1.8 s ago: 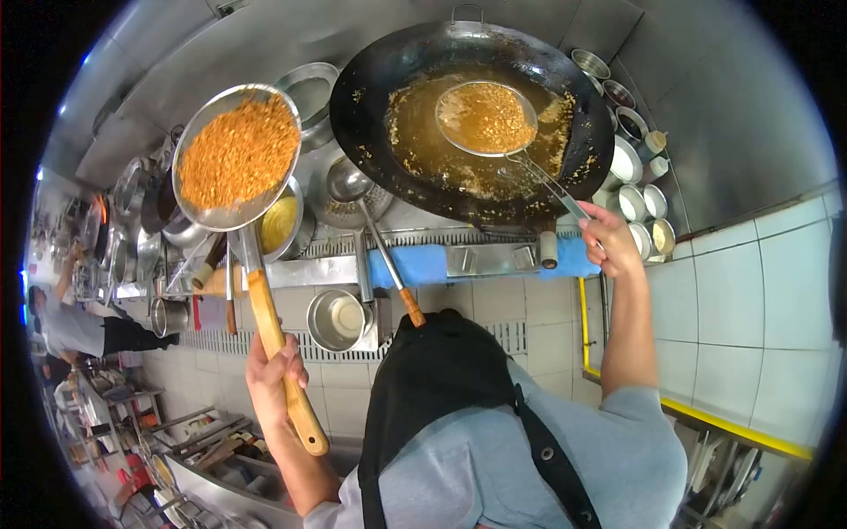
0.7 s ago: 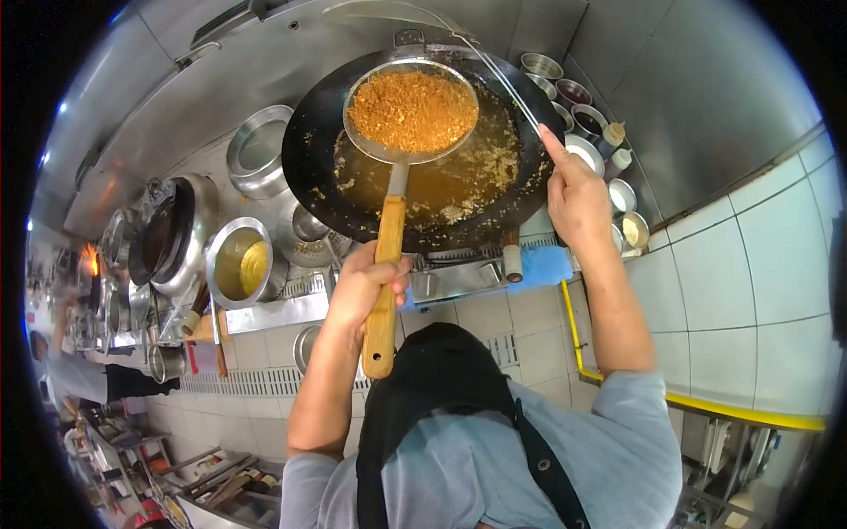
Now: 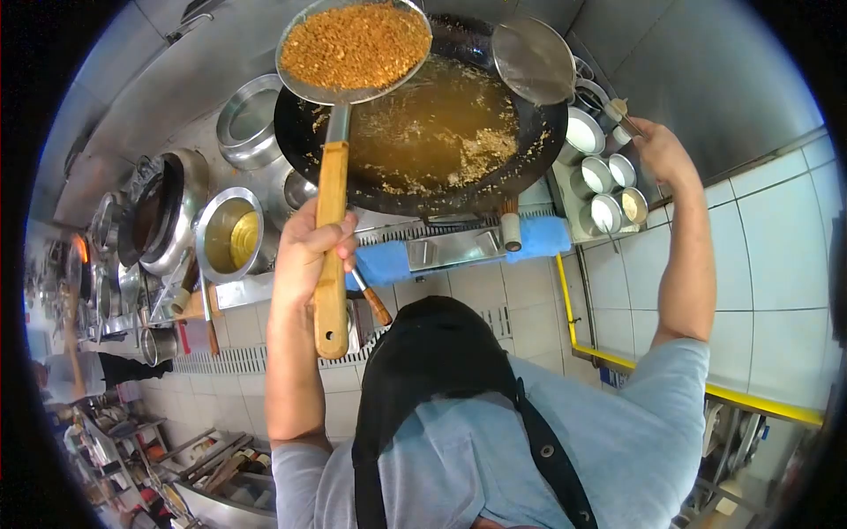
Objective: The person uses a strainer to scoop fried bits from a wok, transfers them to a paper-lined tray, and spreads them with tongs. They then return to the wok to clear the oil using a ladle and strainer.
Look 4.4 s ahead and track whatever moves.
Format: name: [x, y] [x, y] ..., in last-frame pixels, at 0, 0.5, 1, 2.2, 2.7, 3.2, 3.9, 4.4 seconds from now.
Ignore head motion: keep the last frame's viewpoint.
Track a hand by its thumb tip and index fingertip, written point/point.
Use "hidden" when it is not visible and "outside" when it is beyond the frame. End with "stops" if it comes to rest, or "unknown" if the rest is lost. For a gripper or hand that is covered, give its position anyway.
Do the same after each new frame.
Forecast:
large mesh strainer with wooden handle: [352, 69] [318, 69] [313, 60] [365, 61] [347, 69] [335, 60] [343, 51] [380, 84]
small mesh skimmer with metal handle: [535, 62] [448, 159] [349, 129] [520, 69] [465, 146] [378, 142] [395, 59] [409, 2]
left hand: [347, 221]/[346, 200] [311, 226]/[314, 208] [302, 220]/[306, 197] [346, 218]/[345, 202] [338, 233]/[336, 212] [329, 224]/[325, 207] [343, 209]/[338, 186] [396, 226]/[390, 213]
right hand: [637, 131]/[629, 114] [593, 199]/[579, 192] [452, 162]/[443, 167] [623, 118]/[617, 101] [617, 176]/[604, 168] [510, 172]/[502, 170] [469, 100]/[467, 100] [540, 90]/[533, 78]

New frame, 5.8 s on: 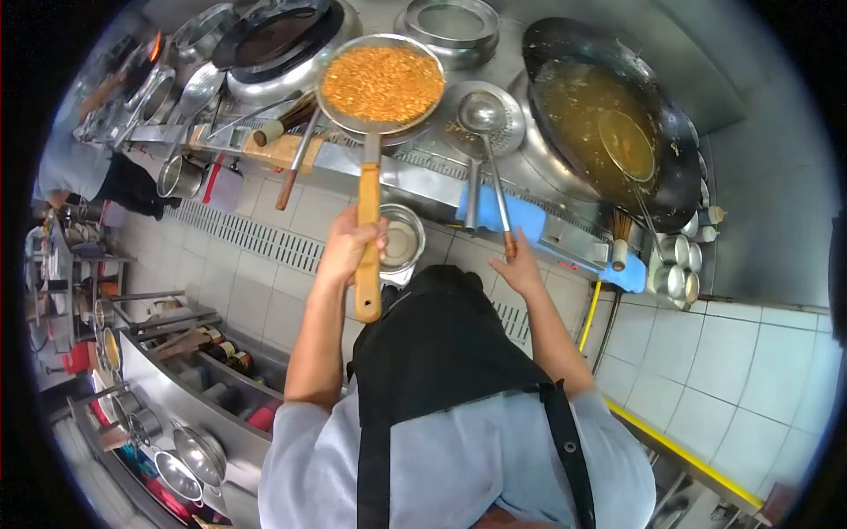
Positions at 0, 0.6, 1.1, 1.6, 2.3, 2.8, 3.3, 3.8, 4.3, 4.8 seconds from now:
large mesh strainer with wooden handle: [380, 98] [370, 99] [369, 87] [359, 92] [354, 103] [330, 134] [347, 100] [350, 96] [357, 92] [363, 91]
long steel ladle with wooden grip: [492, 161] [480, 87] [394, 22] [363, 47] [348, 59] [343, 94] [341, 57] [356, 34] [382, 49] [394, 34]
left hand: [379, 225]/[378, 210] [353, 210]/[358, 198] [362, 209]/[363, 193] [358, 204]/[364, 191] [366, 212]/[367, 202] [372, 207]/[373, 195] [366, 196]/[368, 188] [362, 200]/[366, 190] [367, 195]/[370, 191] [377, 201]/[376, 196]
right hand: [495, 253]/[514, 221] [562, 49]/[559, 60] outside outside/[378, 9] outside outside outside outside outside outside

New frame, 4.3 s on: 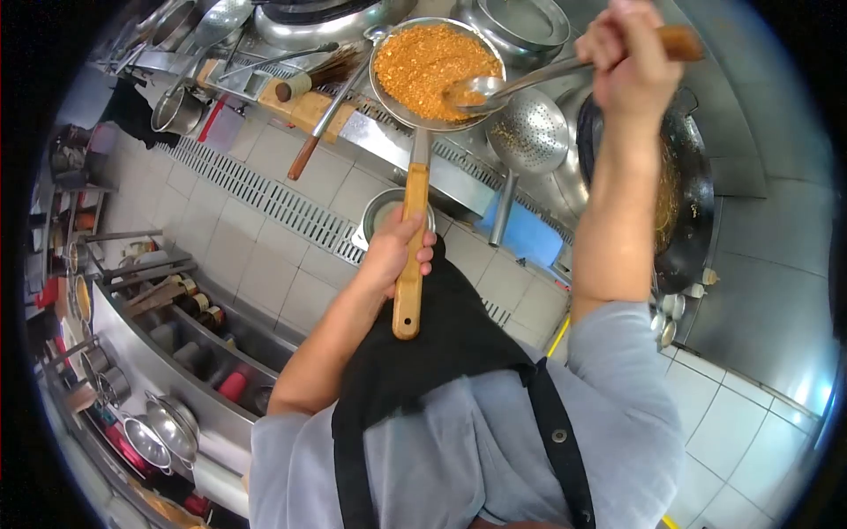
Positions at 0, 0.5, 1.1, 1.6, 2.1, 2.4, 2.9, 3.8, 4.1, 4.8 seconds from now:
large mesh strainer with wooden handle: [435, 86] [442, 85] [433, 83] [431, 85] [430, 87] [426, 83] [426, 87] [453, 101] [476, 104] [496, 110]
long steel ladle with wooden grip: [529, 79] [536, 57] [463, 68] [468, 42] [479, 33] [462, 27] [474, 118] [507, 141] [579, 176] [543, 183]
right hand: outside/[623, 32] outside/[622, 9] [476, 15]/[480, 30] outside outside outside [528, 189]/[536, 146] [497, 259]/[518, 219] [539, 273]/[563, 245] [534, 262]/[546, 239]

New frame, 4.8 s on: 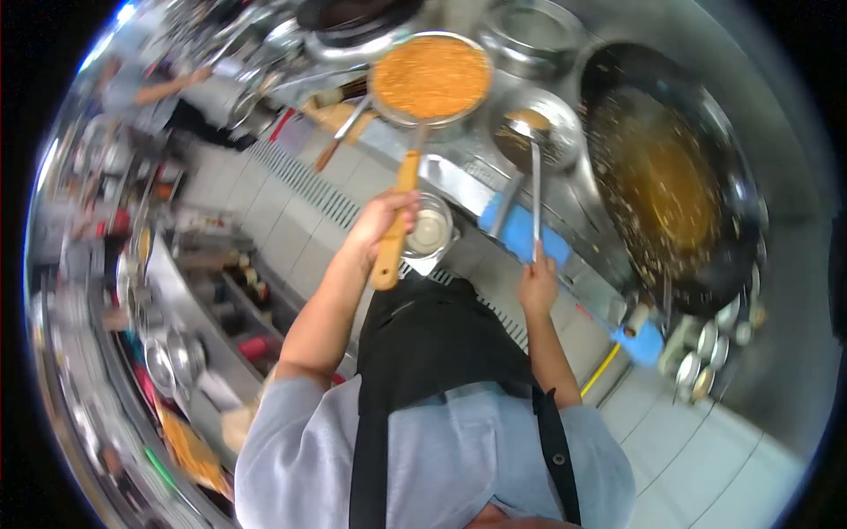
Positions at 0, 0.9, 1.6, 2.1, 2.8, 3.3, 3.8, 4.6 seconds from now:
large mesh strainer with wooden handle: [429, 91] [283, 153] [252, 443] [262, 470] [261, 477] [258, 480] [255, 480] [277, 489]
tray lined with brown paper: [238, 426] [291, 471] [312, 470] [305, 456] [305, 456] [305, 456] [297, 460] [295, 463]
left hand: [413, 189]/[418, 191] [348, 467]/[361, 453] [357, 480]/[358, 474] outside outside [342, 466]/[349, 454] [329, 458]/[328, 455] [331, 450]/[332, 448]
right hand: [527, 265]/[539, 238] [380, 308]/[361, 278] [288, 425]/[282, 424] [273, 414]/[273, 422] [273, 429]/[271, 435] [266, 430]/[264, 436] [260, 426]/[252, 432] [263, 422]/[249, 435]

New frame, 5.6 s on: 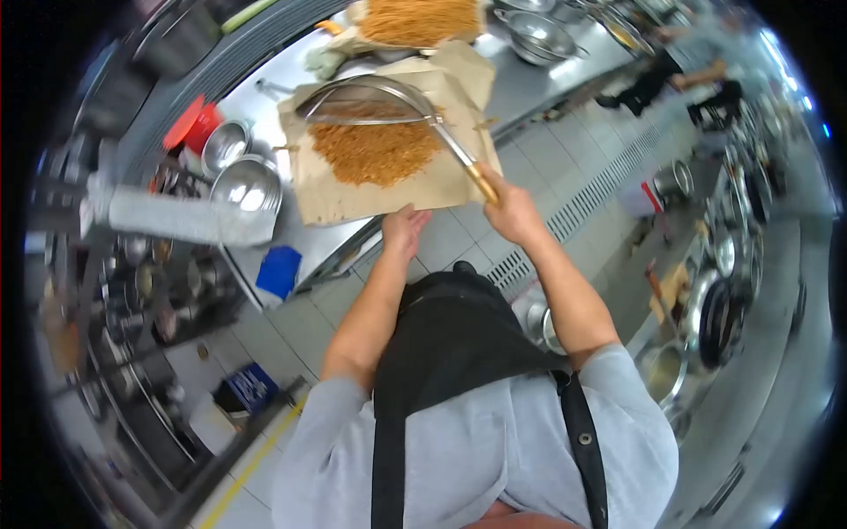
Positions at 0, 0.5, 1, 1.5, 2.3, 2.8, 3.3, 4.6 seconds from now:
large mesh strainer with wooden handle: [375, 103] [632, 176] [674, 389] stops
small mesh skimmer with metal handle: hidden outside outside outside outside outside [607, 520] outside
long steel ladle with wooden grip: hidden [579, 435] [579, 435] [579, 435] [579, 435] [579, 435] [579, 435] [586, 507]
tray lined with brown paper: [386, 148] [466, 188] [466, 188] [466, 188] [466, 188] [466, 188] [466, 188] hidden
left hand: [410, 200]/[414, 197] [409, 263]/[410, 270] [504, 310]/[499, 310] [588, 353]/[569, 369] [641, 411]/[646, 399] [542, 420]/[542, 414] [529, 440]/[524, 431] [588, 515]/[589, 509]
right hand: [491, 202]/[481, 159] [580, 327]/[581, 297] [644, 380]/[645, 375] [565, 462]/[569, 461] outside outside outside outside

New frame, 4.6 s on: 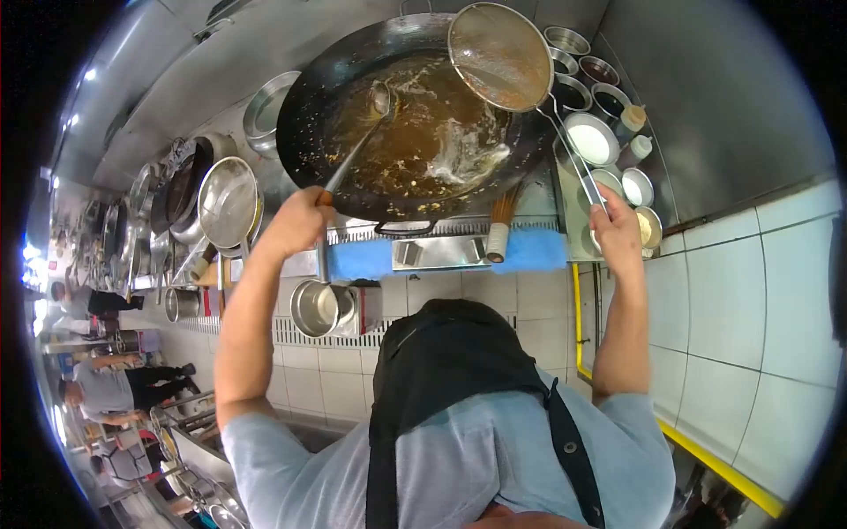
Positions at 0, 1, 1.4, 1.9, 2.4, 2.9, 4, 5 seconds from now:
small mesh skimmer with metal handle: [502, 57] [445, 53] [436, 61] [447, 61] [478, 18] [493, 84] [512, 53] [402, 128]
long steel ladle with wooden grip: [356, 148] [317, 141] [339, 181] [341, 165] [331, 170] [308, 171] [559, 278] [501, 225]
left hand: [325, 207]/[325, 206] [234, 179]/[235, 171] [262, 219]/[258, 217] [280, 246]/[281, 229] [271, 272]/[265, 261] [313, 294]/[305, 291] [509, 368]/[497, 363] [328, 341]/[342, 332]
right hand: [590, 202]/[588, 179] [555, 188]/[553, 160] [528, 212]/[528, 183] [515, 255]/[525, 225] [541, 217]/[549, 191] [539, 213]/[542, 191] [618, 117]/[604, 102] [502, 169]/[492, 158]

